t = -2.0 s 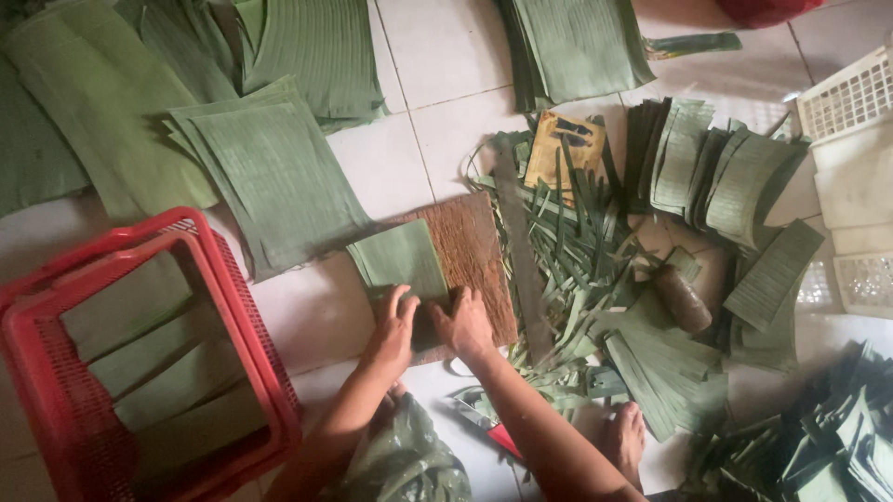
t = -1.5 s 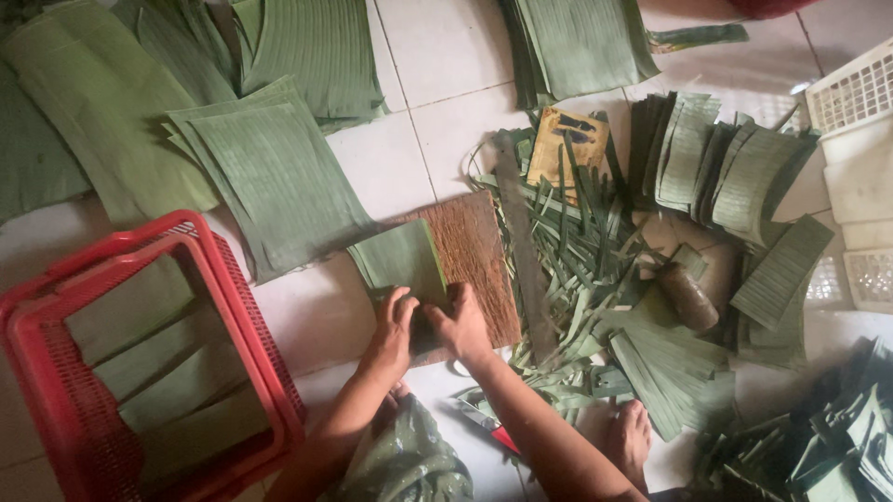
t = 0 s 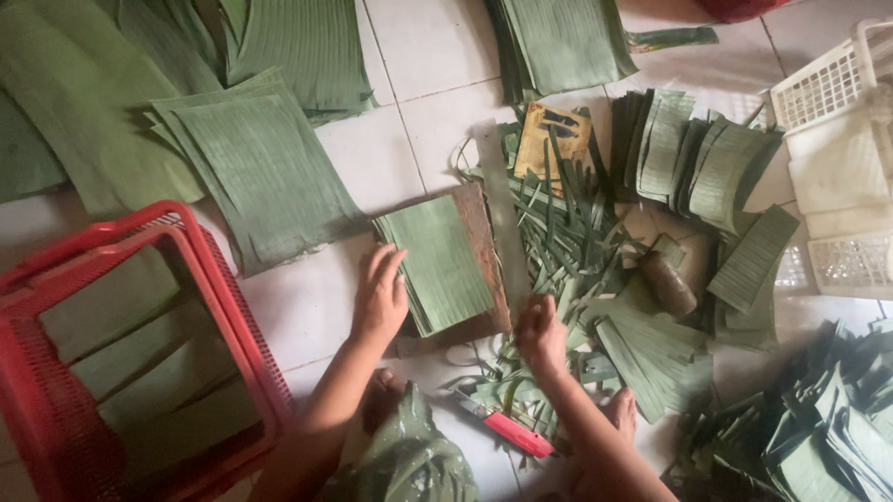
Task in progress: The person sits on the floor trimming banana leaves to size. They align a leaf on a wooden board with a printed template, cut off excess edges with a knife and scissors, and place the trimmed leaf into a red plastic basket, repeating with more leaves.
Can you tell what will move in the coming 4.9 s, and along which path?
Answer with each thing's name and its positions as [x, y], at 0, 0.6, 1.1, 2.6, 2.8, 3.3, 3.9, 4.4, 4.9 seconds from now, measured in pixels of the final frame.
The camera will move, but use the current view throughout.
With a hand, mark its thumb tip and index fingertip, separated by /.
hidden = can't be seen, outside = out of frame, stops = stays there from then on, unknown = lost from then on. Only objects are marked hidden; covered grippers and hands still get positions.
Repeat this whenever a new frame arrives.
long clear ruler: [507, 244] [431, 281] [435, 293] stops
red utility knife: [509, 428] [509, 428] [509, 428] [493, 245] stops
left hand: [400, 279]/[403, 251] [431, 291]/[431, 262] [434, 299]/[436, 270] [440, 326]/[437, 266] stops
right hand: [525, 309]/[529, 304] [458, 340]/[465, 340] [482, 358]/[486, 357] [470, 270]/[479, 255] [468, 270]/[474, 252] [470, 273]/[483, 259] stops

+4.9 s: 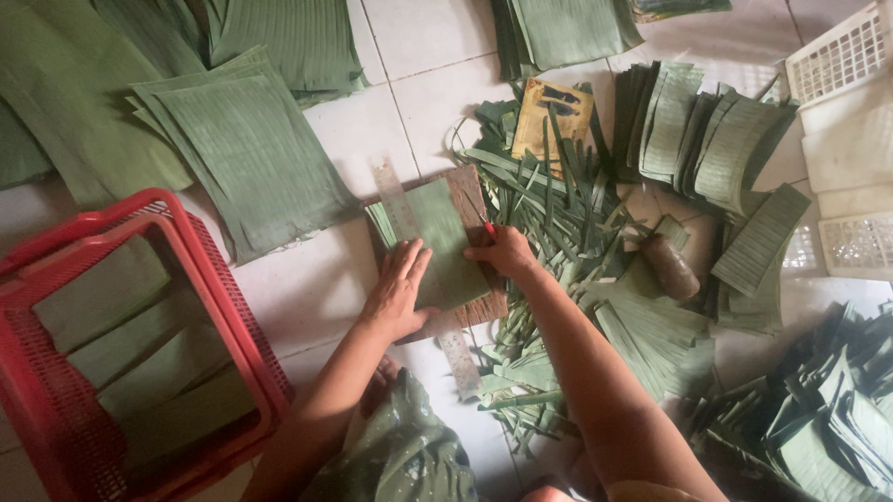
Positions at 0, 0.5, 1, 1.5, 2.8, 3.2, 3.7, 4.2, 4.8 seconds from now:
red utility knife: [490, 229] [488, 229] [489, 229] [490, 231] [429, 234] [425, 229] [423, 229] [454, 304] [482, 355]
left hand: [436, 311]/[426, 249] [435, 312]/[424, 249] [435, 313]/[423, 250] [436, 316]/[420, 250] [435, 320]/[419, 246] [436, 319]/[419, 246] [434, 319]/[417, 246] [417, 303]/[413, 242] [433, 313]/[415, 242]
right hand: [466, 255]/[480, 245] [465, 255]/[476, 240] [466, 256]/[478, 240] [465, 257]/[480, 245] [424, 254]/[440, 250] [423, 245]/[438, 245] [416, 245]/[432, 238] [454, 321]/[462, 306] [485, 375]/[494, 364]

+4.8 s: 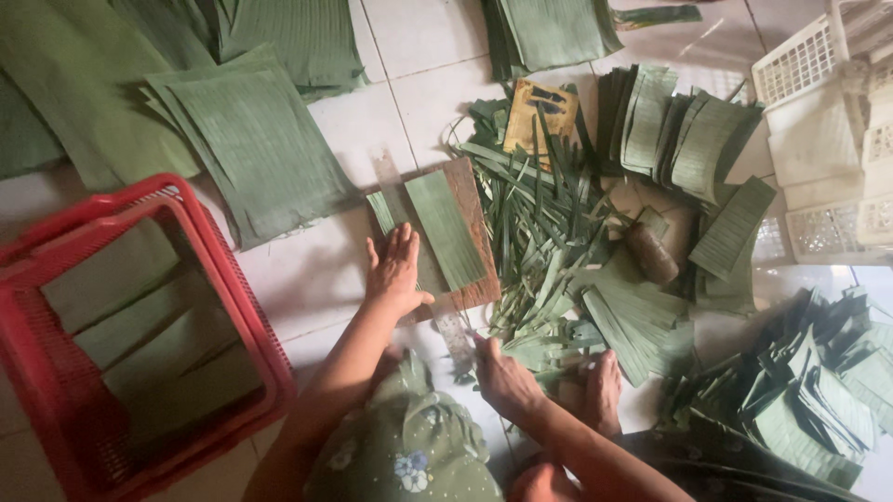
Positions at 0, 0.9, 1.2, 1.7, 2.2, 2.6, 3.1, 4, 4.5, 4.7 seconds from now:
trimmed rectangular banana leaf strips: [446, 230] [446, 230] [446, 230] [446, 230] [446, 230] [446, 230] [444, 225] [469, 179] [459, 195] [353, 206]
red utility knife: [477, 339] [425, 218] [419, 208] [452, 289] [521, 316] [567, 273] stops
left hand: [430, 301]/[412, 232] [431, 303]/[417, 234] [432, 303]/[414, 234] [417, 282]/[413, 229] [430, 300]/[412, 232] [427, 300]/[413, 234] [431, 299]/[413, 234] [433, 305]/[413, 234] [440, 260]/[406, 214] [363, 228]/[359, 208]
right hand: [480, 359]/[489, 349] [422, 235]/[436, 234] [408, 224]/[425, 218] [449, 302]/[454, 286] [521, 331]/[525, 323] [493, 242]/[505, 235] [447, 238]/[477, 230] [478, 221]/[497, 207] [470, 213]/[487, 189] [384, 223]/[385, 185]

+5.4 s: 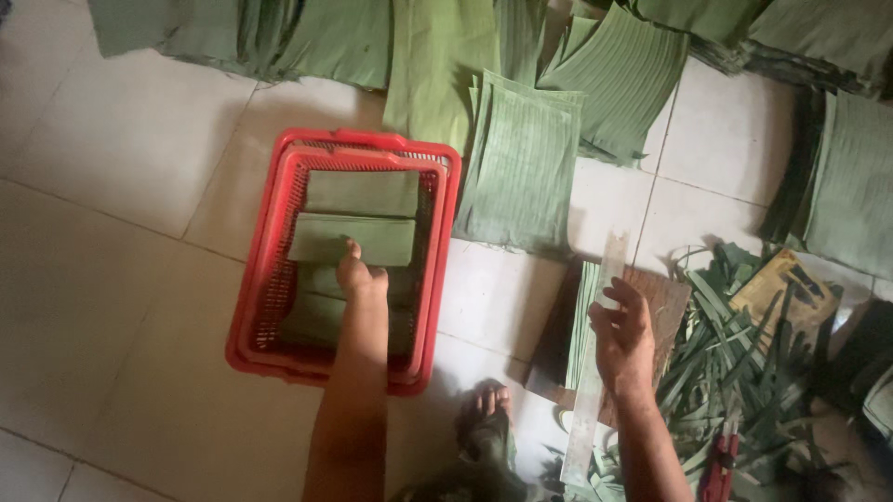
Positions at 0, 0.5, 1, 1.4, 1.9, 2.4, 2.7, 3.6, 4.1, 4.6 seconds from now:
small stack of banana leaf pieces: [586, 328] [586, 328] [586, 328] [590, 329] [577, 321] [567, 308] [581, 316] [611, 347] [645, 357] [652, 372]
long clear ruler: [594, 360] [593, 362] [594, 350] [648, 357] stops
left hand: [345, 231]/[348, 223] [348, 209]/[326, 235] [568, 326]/[551, 299] [555, 333]/[541, 322] [544, 325]/[533, 327] [542, 332]/[576, 337] [549, 350]/[542, 361] [586, 375]/[594, 360] [616, 385]/[632, 364] [625, 385]/[644, 367]
right hand: [596, 311]/[614, 284] [648, 357]/[659, 340] [573, 438]/[611, 419] [593, 370]/[609, 368] [556, 350]/[592, 343] [516, 399]/[548, 356] [556, 389]/[612, 358] [634, 404]/[653, 376] [598, 422]/[658, 393] [669, 438]/[689, 396]

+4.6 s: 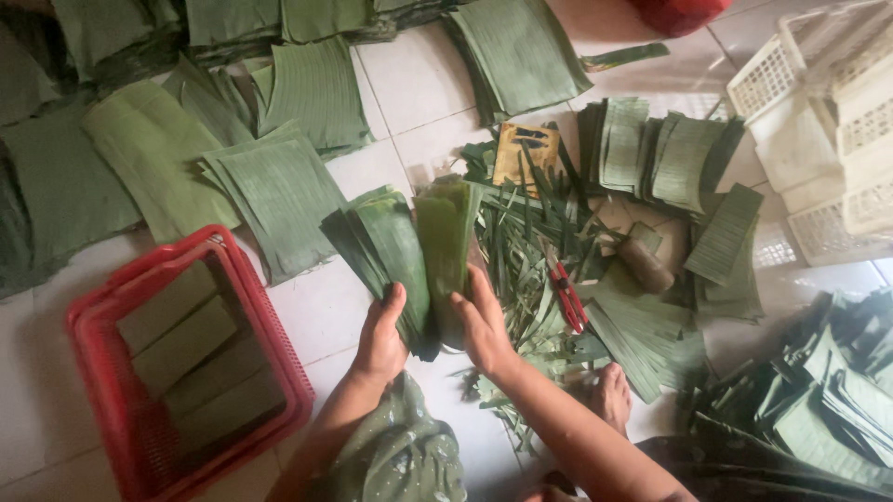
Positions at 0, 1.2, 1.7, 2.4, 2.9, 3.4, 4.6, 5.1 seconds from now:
small stack of banana leaf pieces: [412, 265] outside outside hidden hidden hidden hidden hidden
left hand: [397, 285]/[418, 266] [401, 259]/[395, 241] [405, 268]/[397, 244] [404, 214]/[385, 194] [419, 160]/[347, 175] [420, 170]/[352, 187] [423, 169]/[356, 191] [422, 178]/[353, 199]
right hand: [454, 296]/[453, 261] outside outside [610, 62]/[619, 33] [405, 113]/[399, 115] outside [343, 2]/outside outside

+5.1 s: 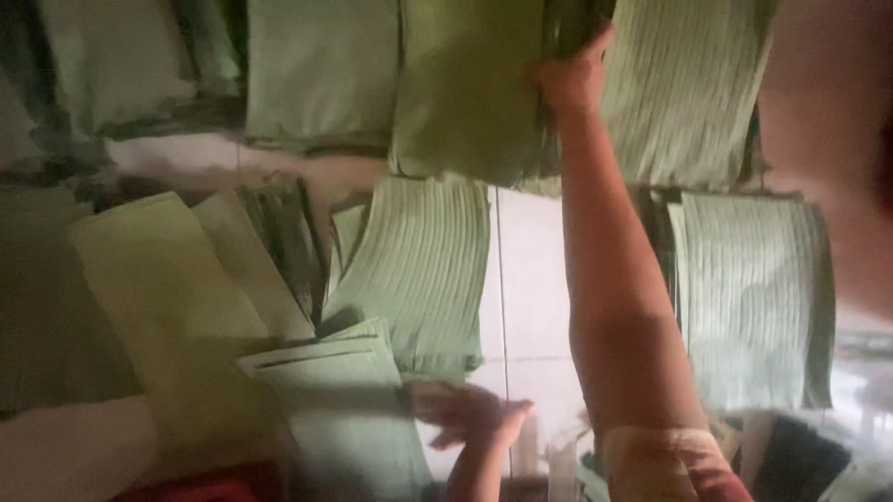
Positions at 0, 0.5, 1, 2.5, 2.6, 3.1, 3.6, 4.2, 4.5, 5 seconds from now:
stack of large light green banana leaves: [472, 77] [507, 108] [752, 360] outside outside outside outside outside outside outside
left hand: [528, 403]/[426, 390] [532, 406]/[437, 386] [532, 403]/[430, 378] outside outside outside outside/[393, 499] outside outside outside
right hand: [516, 54]/outside [589, 63]/[623, 33] [847, 378]/[856, 346] outside outside outside outside outside outside/[565, 480] outside

